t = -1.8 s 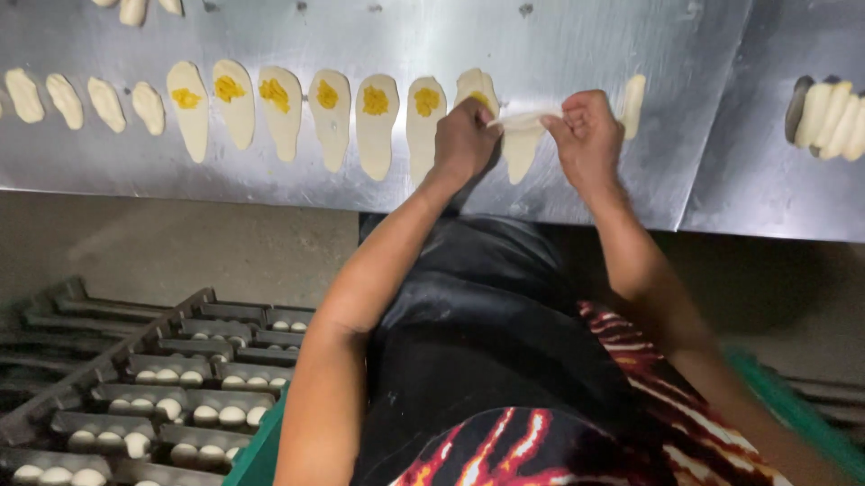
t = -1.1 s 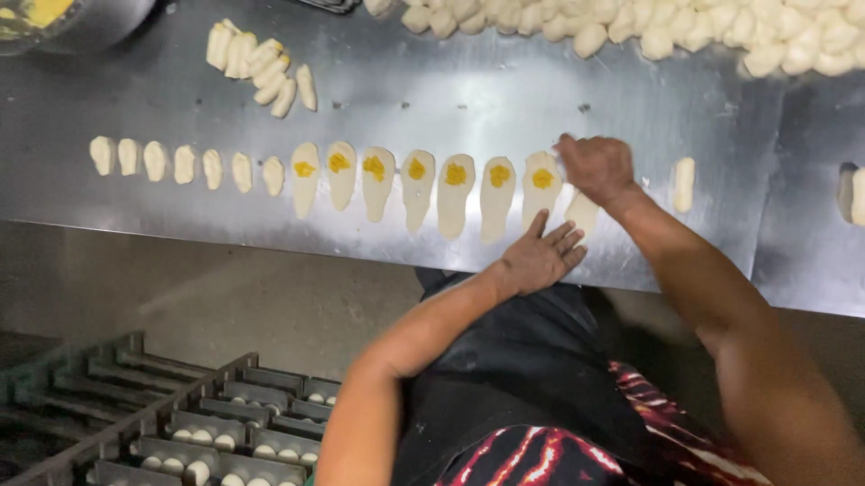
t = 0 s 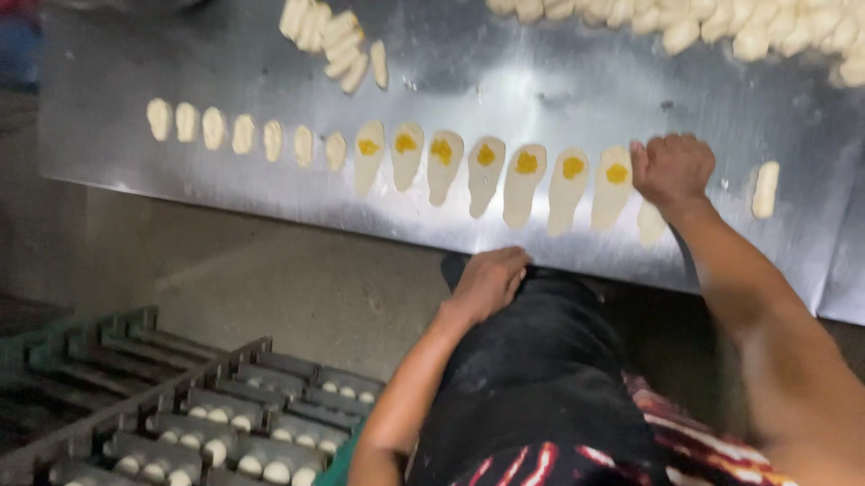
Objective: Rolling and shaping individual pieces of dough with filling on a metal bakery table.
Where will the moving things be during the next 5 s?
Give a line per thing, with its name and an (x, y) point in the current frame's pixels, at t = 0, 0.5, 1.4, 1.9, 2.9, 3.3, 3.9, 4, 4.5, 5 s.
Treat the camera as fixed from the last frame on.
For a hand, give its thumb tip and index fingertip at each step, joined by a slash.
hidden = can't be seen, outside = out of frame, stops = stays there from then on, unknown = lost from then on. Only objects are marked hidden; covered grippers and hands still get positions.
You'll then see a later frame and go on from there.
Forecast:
dough piece with yellow filling: (651, 220) (649, 231) (645, 251) (847, 216) stops
dough piece with yellow filling: (611, 186) (611, 186) (611, 186) (611, 186) (691, 229) (676, 197) (655, 226) (659, 222) (688, 223) (699, 227)
left hand: (524, 275)/(530, 259) (502, 263)/(506, 251) (475, 244)/(479, 234) (527, 232)/(531, 220) (602, 208)/(598, 198) (602, 204)/(603, 189) (600, 282)/(621, 264) (599, 283)/(622, 268) (579, 271)/(591, 255) (542, 267)/(544, 253)
right hand: (636, 147)/(655, 164) (643, 184)/(680, 149) (642, 264)/(644, 251) (723, 206)/(743, 202) (633, 214)/(634, 208) (614, 215)/(612, 203) (621, 139)/(635, 147) (630, 135)/(643, 147) (659, 146)/(675, 163) (664, 159)/(681, 182)

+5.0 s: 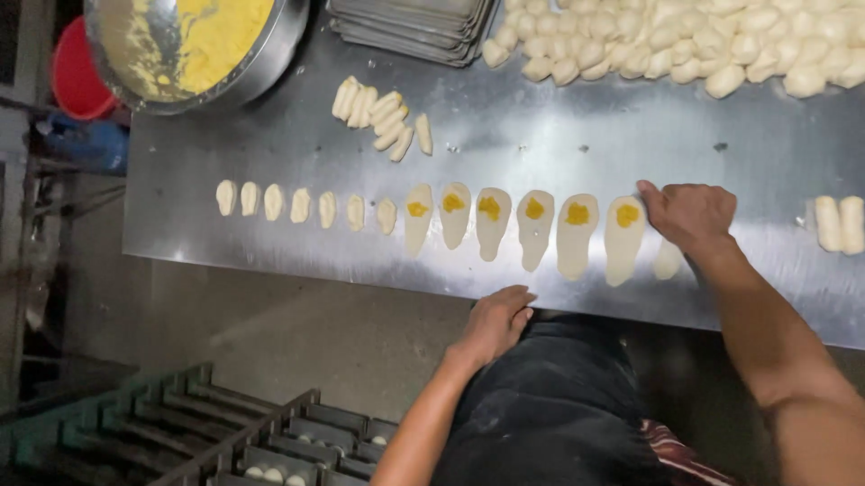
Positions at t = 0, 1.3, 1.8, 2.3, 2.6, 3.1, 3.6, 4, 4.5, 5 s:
dough piece with yellow filling: (668, 257) (768, 180) (801, 173) stops
dough piece with yellow filling: (623, 238) (623, 238) (623, 238) (600, 263) (602, 238) (617, 221) (620, 225) (616, 233) (587, 218) (601, 219)
left hand: (527, 308)/(529, 293) (560, 251)/(561, 241) (580, 236)/(590, 221) (585, 233)/(591, 226) (586, 243)/(588, 235) (598, 215)/(589, 210) (615, 271)/(629, 247) (600, 290)/(617, 268) (521, 283)/(529, 261) (494, 287)/(497, 274)
right hand: (642, 183)/(666, 202) (767, 197)/(777, 189) (637, 220)/(636, 197) (615, 236)/(613, 228) (628, 237)/(624, 230) (630, 216)/(636, 207) (623, 184)/(629, 175) (591, 160)/(609, 163) (575, 149)/(597, 160) (589, 156)/(609, 174)

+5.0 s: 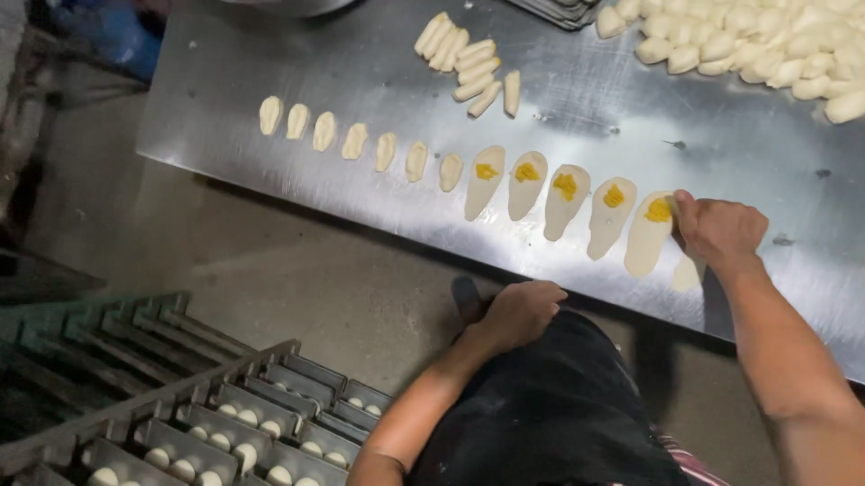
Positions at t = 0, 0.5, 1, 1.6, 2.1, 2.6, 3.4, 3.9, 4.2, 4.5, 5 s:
dough piece with yellow filling: (688, 271) (724, 278) (785, 279) outside outside stops
dough piece with yellow filling: (650, 231) (650, 231) (650, 231) (650, 231) (649, 307) (641, 306) (679, 314) (698, 308) (715, 293) (757, 324) (769, 344)
left hand: (555, 309)/(560, 297) (541, 302)/(549, 292) (536, 304)/(543, 291) (578, 307)/(584, 294) (627, 266)/(639, 258) (610, 285)/(615, 274) (632, 340)/(653, 328) (611, 342)/(625, 330) (608, 333)/(624, 322) (607, 338)/(613, 329) (611, 346)/(622, 338)
right hand: (680, 201)/(692, 225) (682, 299)/(732, 268) (706, 255)/(767, 239) (858, 306)/outside (665, 279)/(664, 271) (650, 292)/(654, 284) (641, 238)/(658, 231) (701, 213)/(713, 227) (724, 222)/(721, 226) (756, 243)/(753, 251) (731, 320)/(782, 301)

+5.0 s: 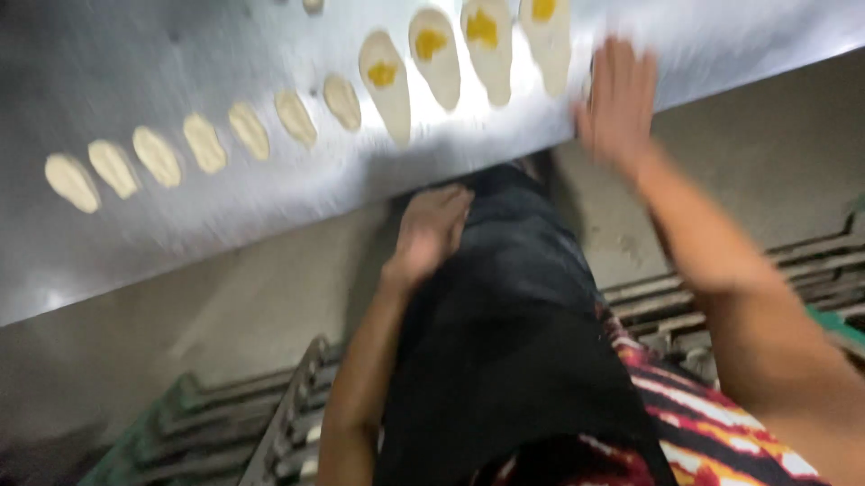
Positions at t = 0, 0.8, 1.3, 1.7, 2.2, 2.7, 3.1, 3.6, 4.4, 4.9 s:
dough piece with yellow filling: (593, 103) (636, 119) (648, 14) stops
dough piece with yellow filling: (546, 38) (546, 38) (547, 100) (552, 96) (543, 72) (550, 88) (565, 77) (583, 70) (597, 54) (609, 40)
left hand: (465, 206)/(471, 191) (499, 159)/(502, 147) (515, 71)/(527, 52) (532, 102)/(537, 79) (526, 96)/(525, 80) (542, 157)/(554, 127) (504, 176)/(516, 139) (504, 175)/(502, 156) (497, 181)/(495, 165) (467, 152)/(468, 141)
right hand: (576, 97)/(608, 44) (617, 126)/(621, 112) (565, 60)/(561, 41) (569, 84)/(565, 67) (554, 106)/(545, 99) (484, 19)/(493, 1) outside (524, 3)/(557, 7) (525, 50)/outside (598, 30)/(604, 9)

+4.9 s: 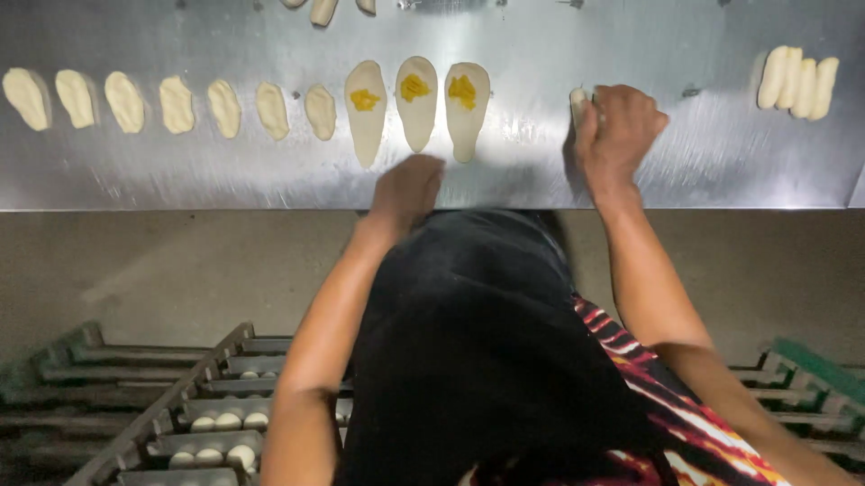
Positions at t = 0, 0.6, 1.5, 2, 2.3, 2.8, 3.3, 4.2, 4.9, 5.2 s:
dough piece with yellow filling: (578, 105) (604, 103) stops
dough piece with yellow filling: (465, 108) (460, 120) (437, 87) (463, 116) (468, 115) (477, 108) (466, 129) hidden (627, 82) (627, 82)
dough piece with yellow filling: (416, 101) (416, 101) (416, 101) (416, 101) (416, 101) (416, 101) (416, 101) (416, 101) (462, 115) (459, 107)
left hand: (436, 166)/(440, 156) (429, 133)/(442, 120) (485, 159)/(488, 142) (454, 194)/(471, 170) (405, 180)/(411, 165) (400, 180)/(408, 170) (396, 175)/(401, 165) (416, 94)/(430, 81) (445, 107)/(443, 98) (456, 100)/(446, 107)
right hand: (580, 100)/(589, 83) (485, 138)/(479, 122) (464, 70)/(476, 59) (484, 28)/(504, 36) (504, 31)/(520, 48) (518, 42)/(535, 60) (500, 161)/(543, 117) (544, 79)/(551, 57) (474, 114)/(474, 94) (474, 100)/(485, 97)

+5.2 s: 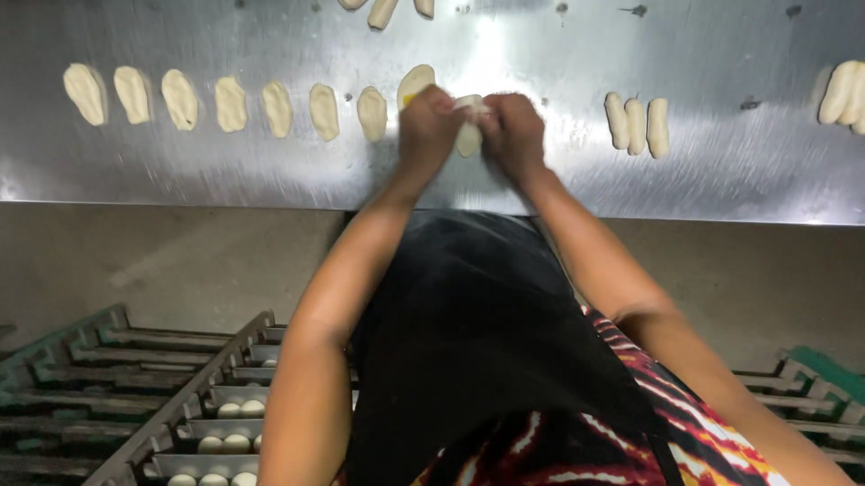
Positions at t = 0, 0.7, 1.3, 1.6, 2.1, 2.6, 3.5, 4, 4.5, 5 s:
dough piece with yellow filling: (469, 119) (522, 108) (541, 126) (579, 127) (644, 130) (712, 132) (783, 126) stops
dough piece with yellow filling: (415, 84) (415, 84) (415, 84) (415, 84) (415, 84) (415, 84) (591, 168) (602, 162) (595, 135) (593, 126)
left hand: (466, 113)/(457, 119) (503, 172)/(517, 146) (494, 187)/(500, 169) (487, 184)/(491, 167) (471, 196)/(470, 179) (485, 186)/(484, 172) (563, 160)/(566, 151) (567, 146)/(563, 142) (573, 176)/(578, 157) (582, 201)/(590, 182)
right hand: (483, 111)/(494, 108) (498, 34)/(519, 33) (521, 46)/(541, 60) (530, 88)/(556, 52) (541, 69)/(596, 17) (693, 154)/(708, 144) (596, 163)/(602, 138) (619, 142)/(628, 134) (605, 113)/(612, 116) (555, 51)/(579, 43)

